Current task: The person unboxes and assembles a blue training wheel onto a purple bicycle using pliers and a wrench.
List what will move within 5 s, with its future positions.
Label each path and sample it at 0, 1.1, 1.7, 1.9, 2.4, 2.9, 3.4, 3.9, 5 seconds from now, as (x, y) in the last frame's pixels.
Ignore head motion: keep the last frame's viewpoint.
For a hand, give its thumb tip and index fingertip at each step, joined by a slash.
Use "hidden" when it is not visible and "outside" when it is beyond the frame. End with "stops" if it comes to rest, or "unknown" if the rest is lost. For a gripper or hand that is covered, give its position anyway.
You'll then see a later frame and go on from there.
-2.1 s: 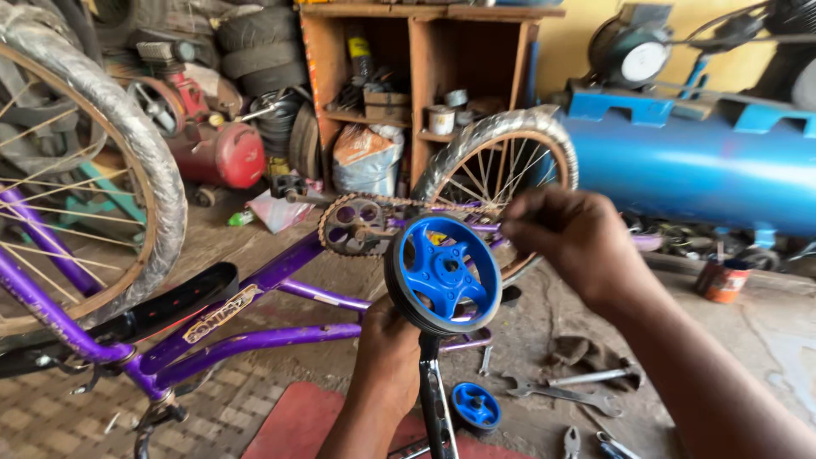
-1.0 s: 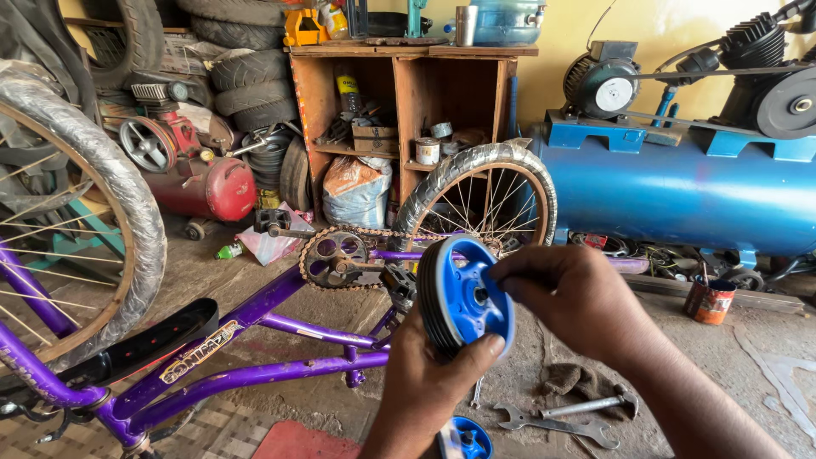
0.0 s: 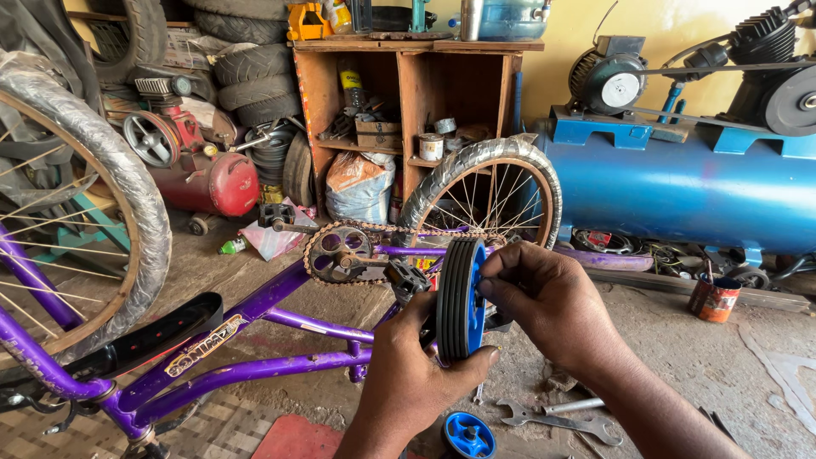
blue training wheel with black bracket: (460, 300) (411, 317) (398, 331) (392, 325) (380, 308) (386, 307) (388, 306) (390, 303) (383, 305)
steel pliers with dark blue handles: outside outside outside (551, 442) (353, 401) hidden outside (491, 458) hidden
left hand: (491, 353)/(463, 308) (415, 317)/(406, 310) (402, 331)/(395, 331) (395, 326)/(390, 319) (381, 308)/(377, 294) (391, 314)/(381, 295) (396, 312)/(386, 296) (396, 311)/(386, 295) (388, 307)/(379, 289)
right hand: (484, 288)/(484, 280) (535, 408)/(535, 392) outside outside (494, 360)/(485, 348) (496, 431)/(472, 428) (500, 435)/(475, 423) (498, 426)/(482, 420) (495, 421)/(476, 408)

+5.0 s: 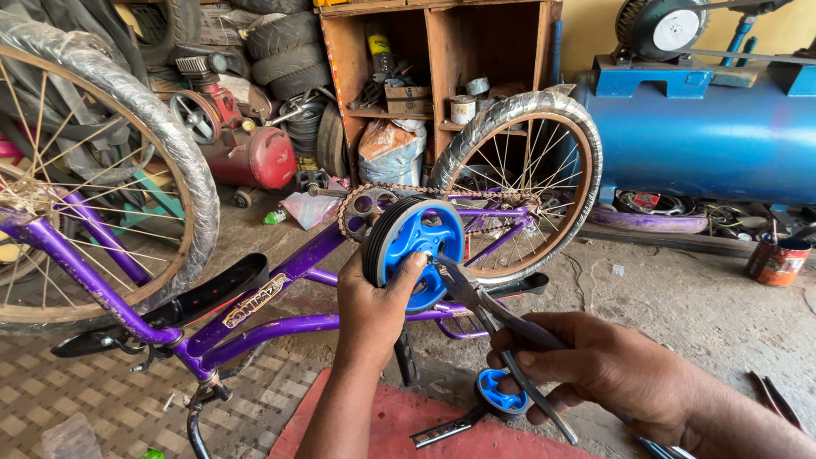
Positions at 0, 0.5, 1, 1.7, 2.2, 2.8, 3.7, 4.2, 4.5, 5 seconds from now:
blue training wheel with black bracket: (414, 254) (419, 254) (426, 254) (419, 256) (426, 259) (424, 276) (448, 297) (452, 303) (455, 304) (453, 297)
steel pliers with dark blue handles: (488, 310) (494, 312) (500, 306) (507, 285) (506, 290) (525, 272) (512, 291) (517, 297) stops
left hand: (419, 255)/(411, 240) (426, 257)/(413, 244) (432, 257)/(421, 243) (423, 252)/(417, 242) (436, 255)/(422, 247) (407, 255)/(410, 252) (427, 263)/(431, 257) (436, 270)/(435, 261) (445, 284)/(430, 259) (442, 274)/(426, 257)
right hand: (522, 359)/(505, 351) (525, 357)/(509, 348) (527, 370)/(531, 356) (575, 343)/(545, 278) (575, 337)/(539, 295) (589, 329)/(547, 258) (579, 327)/(531, 270) (575, 335)/(529, 276) (584, 329)/(534, 273) (593, 337)/(541, 268)

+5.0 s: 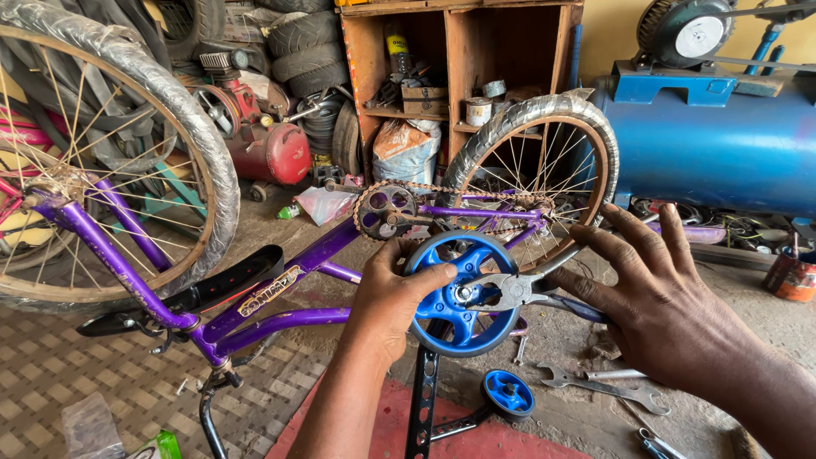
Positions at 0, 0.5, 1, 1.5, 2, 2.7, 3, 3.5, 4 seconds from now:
blue training wheel with black bracket: (462, 293) (460, 293) (434, 262) (448, 256) (456, 259) (457, 262) (462, 266) (470, 275) (470, 272)
steel pliers with dark blue handles: (530, 291) (529, 295) (526, 276) (520, 276) (524, 277) (536, 276) stops
left hand: (452, 270)/(436, 253) (450, 272)/(435, 252) (425, 245)/(403, 238) (439, 248)/(416, 241) (450, 252)/(429, 254) (448, 251)/(427, 241) (452, 254)/(431, 244) (462, 262)/(440, 254) (459, 257)/(439, 249)
right hand: (600, 338)/(550, 268) (598, 339)/(553, 278) (588, 335)/(557, 268) (574, 341)/(554, 272) (581, 324)/(551, 264) (604, 313)/(564, 264) (593, 324)/(556, 265) (606, 310)/(568, 263) (602, 307)/(571, 261)

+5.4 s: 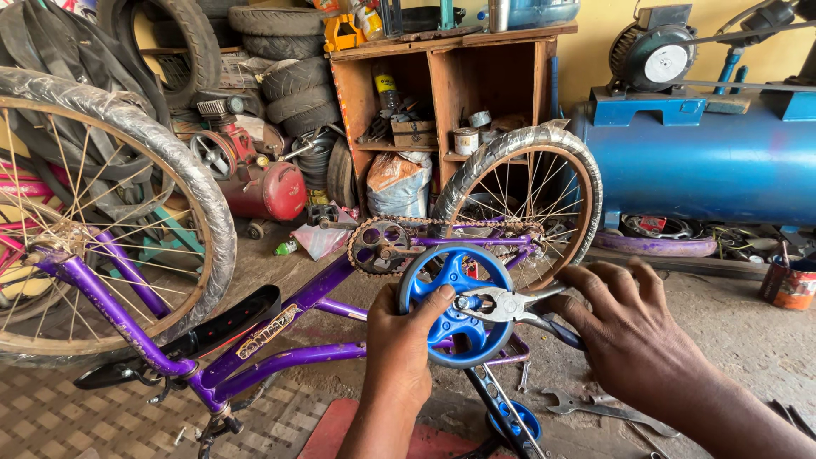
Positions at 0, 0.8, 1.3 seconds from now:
blue training wheel with black bracket: (458, 303) (439, 310) (441, 337)
steel pliers with dark blue handles: (523, 306) (586, 319) (575, 424)
left hand: (447, 288)/(428, 284) (418, 284)/(413, 301) (425, 307)/(421, 312)
right hand: (584, 341)/(547, 291) (575, 360)/(582, 337) (558, 424)/(564, 436)

